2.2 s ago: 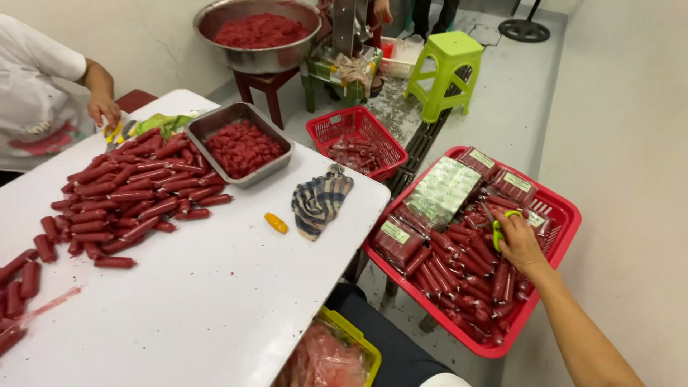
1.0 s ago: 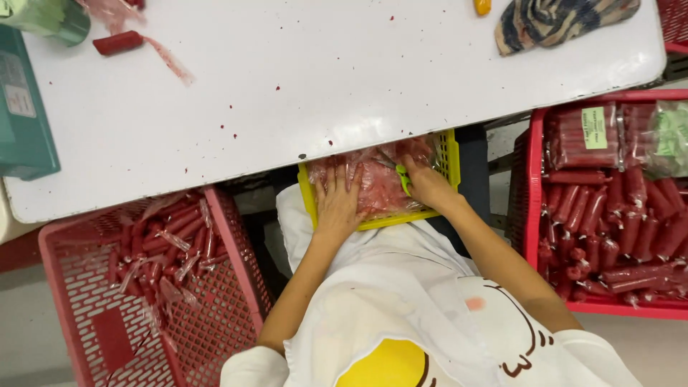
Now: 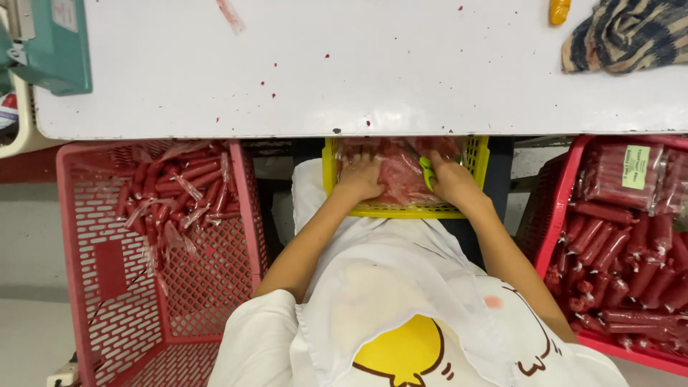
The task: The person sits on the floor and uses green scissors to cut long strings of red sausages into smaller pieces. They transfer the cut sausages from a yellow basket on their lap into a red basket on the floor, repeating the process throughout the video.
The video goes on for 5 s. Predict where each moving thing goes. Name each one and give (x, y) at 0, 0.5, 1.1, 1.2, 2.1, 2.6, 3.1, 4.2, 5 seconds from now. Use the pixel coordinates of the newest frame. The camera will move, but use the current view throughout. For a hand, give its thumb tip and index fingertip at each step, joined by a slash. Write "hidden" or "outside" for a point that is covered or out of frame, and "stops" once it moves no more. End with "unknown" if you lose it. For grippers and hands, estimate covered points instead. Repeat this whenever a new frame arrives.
green-handled scissors: (425, 166) (416, 170) (391, 163) (403, 161) (454, 84) (466, 78) stops
left hand: (384, 190)/(378, 163) (382, 170)/(383, 166) (377, 172)/(378, 155) (376, 166)/(379, 153) (369, 140)/(364, 130) (340, 92)/(334, 79) (339, 91)/(335, 79) (396, 150)/(398, 142) (360, 97)/(338, 58)
right hand: (432, 184)/(430, 159) (415, 189)/(410, 160) (391, 185)/(391, 149) (399, 182)/(403, 147) (436, 101)/(451, 79) (442, 93)/(456, 76) (443, 94)/(456, 76) (442, 96)/(456, 77) (450, 99)/(460, 78)

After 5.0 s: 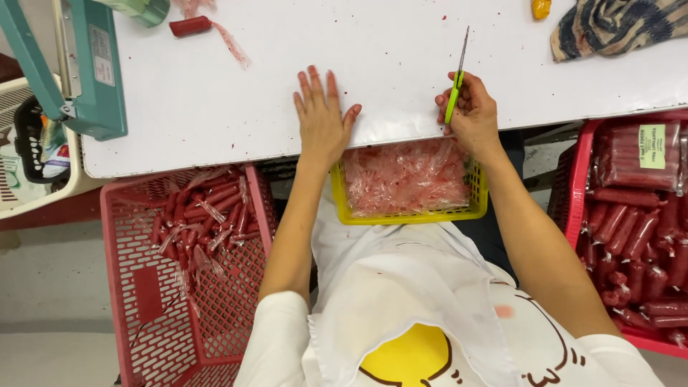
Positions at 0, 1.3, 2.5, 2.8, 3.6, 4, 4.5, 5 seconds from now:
green-handled scissors: (458, 82) (544, 57) (541, 57) (539, 56) (538, 58) (536, 59) (531, 60) (530, 57)
left hand: (358, 108)/(333, 76) (467, 10)/outside (466, 102)/(467, 75) (475, 111)/(481, 91) (454, 143)/(460, 138) (458, 116)/(464, 99) (454, 118)/(456, 116) (434, 197)/(433, 186)
right hand: (443, 100)/(451, 79) (522, 67)/(547, 50) (520, 65)/(547, 50) (517, 67)/(544, 52) (518, 67)/(542, 53) (516, 69)/(542, 53) (510, 70)/(542, 50) (509, 73)/(537, 50)

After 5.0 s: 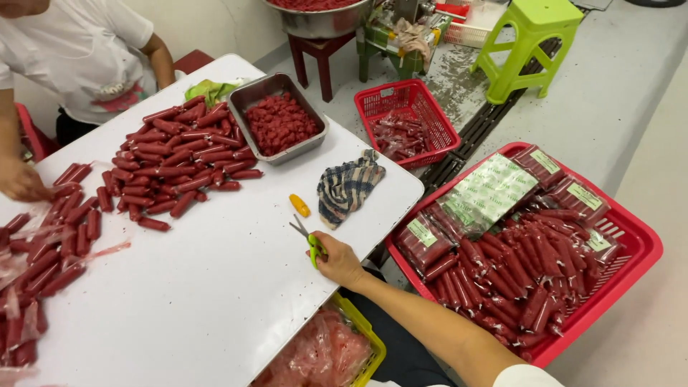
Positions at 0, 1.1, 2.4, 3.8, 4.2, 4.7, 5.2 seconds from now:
green-handled scissors: (312, 241) (264, 351) (248, 320) outside outside outside outside
left hand: (334, 372)/(327, 362) outside outside outside outside outside outside
right hand: (309, 255)/(311, 236) (265, 357)/(249, 353) (249, 329)/(243, 319) outside outside outside outside

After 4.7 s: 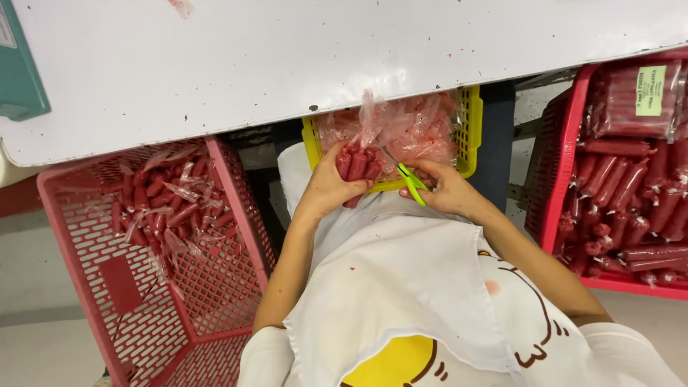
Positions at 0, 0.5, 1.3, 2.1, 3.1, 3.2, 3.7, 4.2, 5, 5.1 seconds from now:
green-handled scissors: (405, 173) (400, 183) (404, 178) (419, 180) (431, 174) (433, 173) (421, 175) (415, 165) (421, 175) (423, 177)
handful of red sausages: (357, 170) (356, 173) (375, 174) (378, 172) (375, 175) (377, 177) (375, 177) (368, 168) (375, 173) (374, 171)
single red sausage: hidden hidden hidden hidden hidden hidden hidden (408, 185) (422, 162) (422, 162)
left hand: (374, 186)/(357, 145) (367, 194)/(359, 151) (380, 196)/(377, 158) (383, 198)/(383, 157) (385, 189)/(380, 136) (385, 192)/(381, 136) (368, 181)/(386, 145) (363, 170)/(382, 146) (374, 160)/(386, 154) (377, 164)/(381, 154)
right hand: (407, 194)/(402, 161) (408, 199)/(394, 169) (409, 197)/(399, 167) (420, 200)/(414, 173) (436, 195)/(428, 165) (439, 197)/(429, 166) (441, 194)/(442, 181) (434, 179)/(419, 168) (433, 196)/(416, 170) (433, 201)/(418, 173)

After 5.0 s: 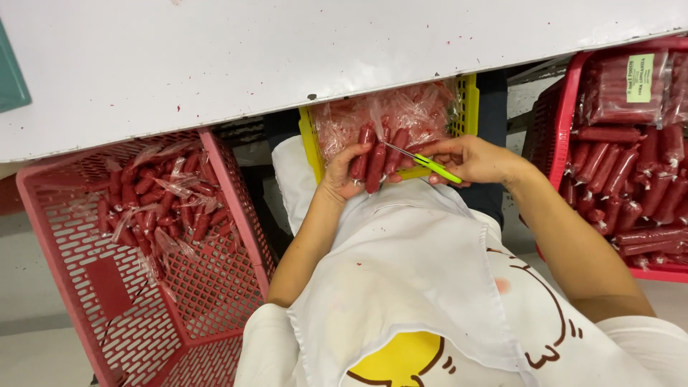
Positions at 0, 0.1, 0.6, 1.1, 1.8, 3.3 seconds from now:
green-handled scissors: (423, 161) (425, 163) (430, 162) (460, 155) outside outside
handful of red sausages: (377, 158) (375, 157) (368, 150) (439, 159) hidden hidden
single red sausage: (424, 147) (424, 147) (424, 147) (429, 142) (436, 136) hidden
left hand: (376, 145)/(387, 139) (379, 150)/(382, 140) (381, 152)/(377, 130) (454, 143)/(441, 132) (416, 138)/(422, 134) (404, 128)/(417, 107)
right hand: (435, 182)/(417, 156) (435, 187)/(418, 159) (435, 183)/(422, 154) (445, 175)/(458, 134) (683, 217)/outside outside

